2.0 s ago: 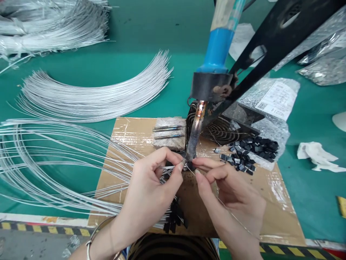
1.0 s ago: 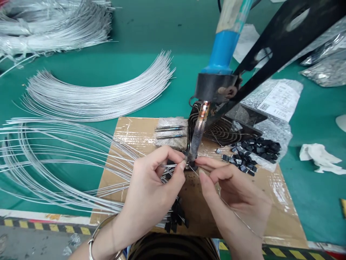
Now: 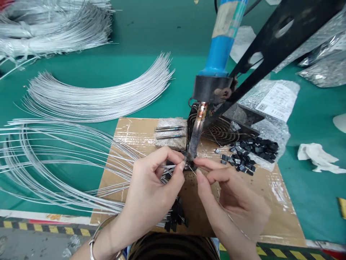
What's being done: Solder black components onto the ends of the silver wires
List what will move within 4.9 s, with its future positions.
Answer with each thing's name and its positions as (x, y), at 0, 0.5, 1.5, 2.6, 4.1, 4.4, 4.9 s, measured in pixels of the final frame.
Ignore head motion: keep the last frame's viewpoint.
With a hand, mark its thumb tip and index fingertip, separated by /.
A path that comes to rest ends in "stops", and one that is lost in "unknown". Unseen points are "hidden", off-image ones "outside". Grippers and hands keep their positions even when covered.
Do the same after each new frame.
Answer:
right hand: (199, 177)/(202, 187) (197, 178)/(200, 186) (197, 176)/(200, 185) (197, 176)/(199, 184) (197, 174)/(196, 181) stops

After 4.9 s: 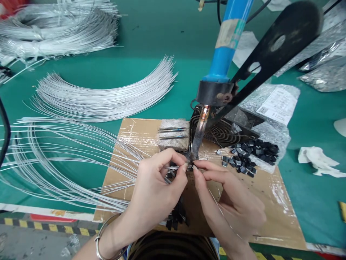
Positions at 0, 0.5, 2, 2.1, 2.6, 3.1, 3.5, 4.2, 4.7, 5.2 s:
thin solder wire: (220, 209) (220, 210) (270, 184) (270, 183) (266, 183) (242, 197) (218, 211) (216, 202) (217, 198) (221, 204)
few silver wires: hidden hidden (133, 108) (135, 108) (127, 101) (146, 170) (163, 193) (171, 188) (171, 183) (173, 185)
left hand: (185, 166)/(187, 172) (184, 167)/(187, 173) (140, 107)/(138, 106) (141, 108)/(139, 110) (131, 97)/(130, 98) (146, 167)/(138, 175) (161, 186)/(154, 197) (184, 186)/(180, 197) (183, 181)/(178, 190) (181, 183)/(180, 195)
right hand: (198, 173)/(197, 177) (199, 171)/(197, 176) (284, 178)/(260, 176) (279, 178)/(260, 177) (272, 176)/(253, 177) (241, 181)/(233, 186) (190, 198)/(196, 211) (202, 184)/(202, 201) (203, 182)/(191, 181) (192, 188)/(188, 189)

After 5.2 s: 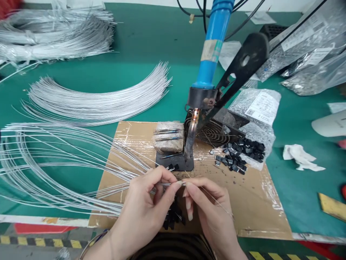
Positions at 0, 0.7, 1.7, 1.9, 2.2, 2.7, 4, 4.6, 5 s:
thin solder wire: (214, 199) (213, 195) (210, 194) (211, 196) (211, 196) (214, 192) (240, 193) (247, 194) (243, 197)
small black component: hidden hidden hidden hidden hidden hidden hidden (223, 167) (211, 177)
left hand: (177, 182)/(176, 194) (177, 183)/(175, 194) (176, 178)/(175, 187) (177, 180)/(177, 188) (177, 180)/(179, 189) (177, 184)/(178, 194) (175, 178)/(176, 180) (175, 178)/(178, 182) (174, 177)/(174, 183)
right hand: (187, 186)/(183, 188) (190, 183)/(185, 189) (188, 182)/(183, 180) (187, 182)/(183, 183) (188, 184)/(184, 186) (190, 183)/(187, 192) (212, 173)/(211, 169) (220, 168)/(222, 165) (209, 175)/(212, 174)

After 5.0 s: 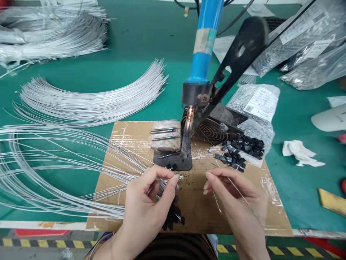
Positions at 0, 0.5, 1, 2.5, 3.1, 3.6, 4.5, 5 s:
thin solder wire: (242, 196) (221, 197) (220, 195) (217, 197) (217, 194) (217, 195) (217, 198) (216, 200)
few silver wires: (164, 182) (167, 186) (167, 185) (165, 169) stops
small black component: (209, 177) (186, 183) (186, 183) (183, 166) stops
left hand: (171, 178)/(172, 184) (178, 183)/(179, 192) (180, 182)/(181, 192) (176, 165)/(177, 170) stops
right hand: (208, 175)/(210, 174) (188, 176)/(187, 179) (188, 176)/(187, 180) (202, 172)/(202, 185) (198, 170)/(201, 186) (198, 171)/(202, 188) (197, 172)/(201, 188) (195, 175)/(200, 190)

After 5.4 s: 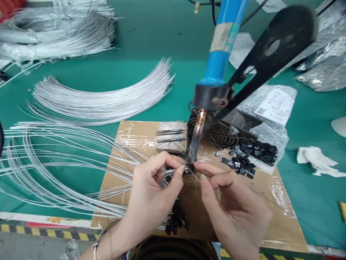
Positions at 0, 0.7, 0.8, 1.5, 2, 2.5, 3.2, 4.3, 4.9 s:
right hand: (201, 181)/(207, 195) (201, 181)/(206, 194) (201, 181)/(206, 194) (199, 184)/(203, 194) (198, 183)/(203, 193) (199, 183)/(203, 193) (199, 181)/(202, 192) (199, 180)/(201, 190) (198, 179)/(200, 189)

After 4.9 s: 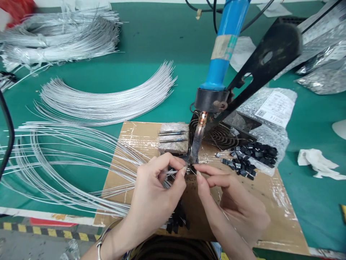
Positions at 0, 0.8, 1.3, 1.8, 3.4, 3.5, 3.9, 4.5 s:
thin solder wire: (221, 210) (220, 211) (220, 211) (280, 193) hidden hidden hidden (236, 210)
few silver wires: (172, 172) (172, 172) (172, 173) (161, 173) hidden hidden hidden hidden
small black component: (191, 169) (191, 170) (191, 170) (180, 172) hidden hidden hidden hidden
few silver wires: hidden hidden hidden hidden (129, 155) (131, 155) (129, 110) (144, 186)
left hand: (183, 169)/(186, 177) (182, 170)/(185, 178) (183, 170)/(185, 177) (170, 171)/(173, 173) (127, 158)/(121, 164) (131, 154)/(127, 161) (134, 108)/(133, 111) (137, 184)/(129, 192)
right hand: (199, 179)/(201, 188) (199, 179)/(200, 188) (198, 180)/(200, 189) (294, 183)/(261, 177) (272, 181)/(251, 184) (256, 182)/(239, 185) (251, 180)/(234, 182) (214, 191)/(208, 193)

